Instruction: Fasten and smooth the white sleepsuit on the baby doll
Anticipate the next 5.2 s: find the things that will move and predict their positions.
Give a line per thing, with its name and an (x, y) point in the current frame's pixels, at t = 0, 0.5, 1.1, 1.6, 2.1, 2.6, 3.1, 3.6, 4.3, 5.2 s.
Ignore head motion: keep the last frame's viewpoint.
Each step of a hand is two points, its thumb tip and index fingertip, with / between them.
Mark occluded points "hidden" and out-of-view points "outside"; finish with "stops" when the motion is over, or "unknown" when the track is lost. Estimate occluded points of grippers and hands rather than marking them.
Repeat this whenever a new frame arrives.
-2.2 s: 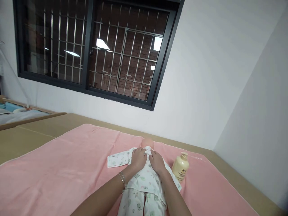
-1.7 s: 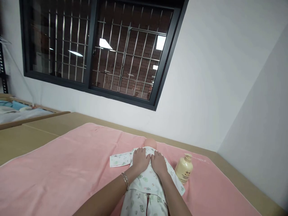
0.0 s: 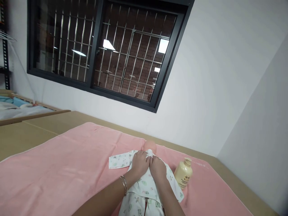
left hand: (148, 156)/(148, 155) (148, 156)/(147, 153) (147, 156)/(146, 154) (148, 156)/(145, 151) (148, 156)/(145, 151) (147, 156)/(144, 150) (146, 156)/(147, 156) (147, 157)/(149, 153) (147, 156)/(148, 154) (147, 156)/(146, 151)

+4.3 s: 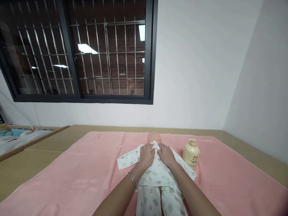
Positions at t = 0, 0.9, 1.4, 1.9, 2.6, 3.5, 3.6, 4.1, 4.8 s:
right hand: (160, 149)/(157, 146) (161, 148)/(160, 148) (162, 148)/(160, 149) (162, 148)/(161, 150) (161, 147)/(161, 144) (162, 148)/(162, 151) (163, 148)/(161, 149) (163, 148)/(160, 146) (163, 148)/(160, 144)

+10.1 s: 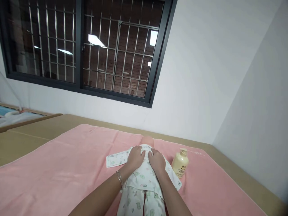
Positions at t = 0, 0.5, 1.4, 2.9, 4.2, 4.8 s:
left hand: (144, 150)/(143, 149) (144, 150)/(143, 147) (146, 151)/(144, 147) (144, 150)/(142, 148) (143, 152)/(143, 152) (141, 149)/(140, 142)
right hand: (151, 151)/(151, 150) (151, 151)/(151, 148) (151, 151)/(151, 148) (152, 151)/(151, 150) (149, 151)/(148, 150) (149, 149)/(150, 143)

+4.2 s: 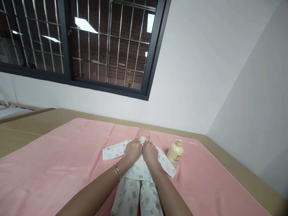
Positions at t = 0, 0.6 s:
left hand: (139, 144)/(140, 144) (138, 141)/(137, 135)
right hand: (146, 143)/(144, 142) (146, 141)/(146, 135)

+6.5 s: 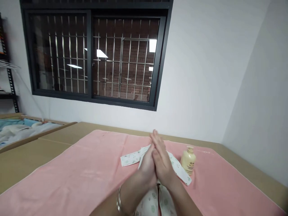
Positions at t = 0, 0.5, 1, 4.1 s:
left hand: (155, 140)/(167, 138) (143, 134)/(152, 132) (150, 138)/(168, 140) (147, 133)/(144, 127)
right hand: (153, 147)/(151, 133) (134, 175)/(145, 144) (153, 157)/(155, 134) unknown

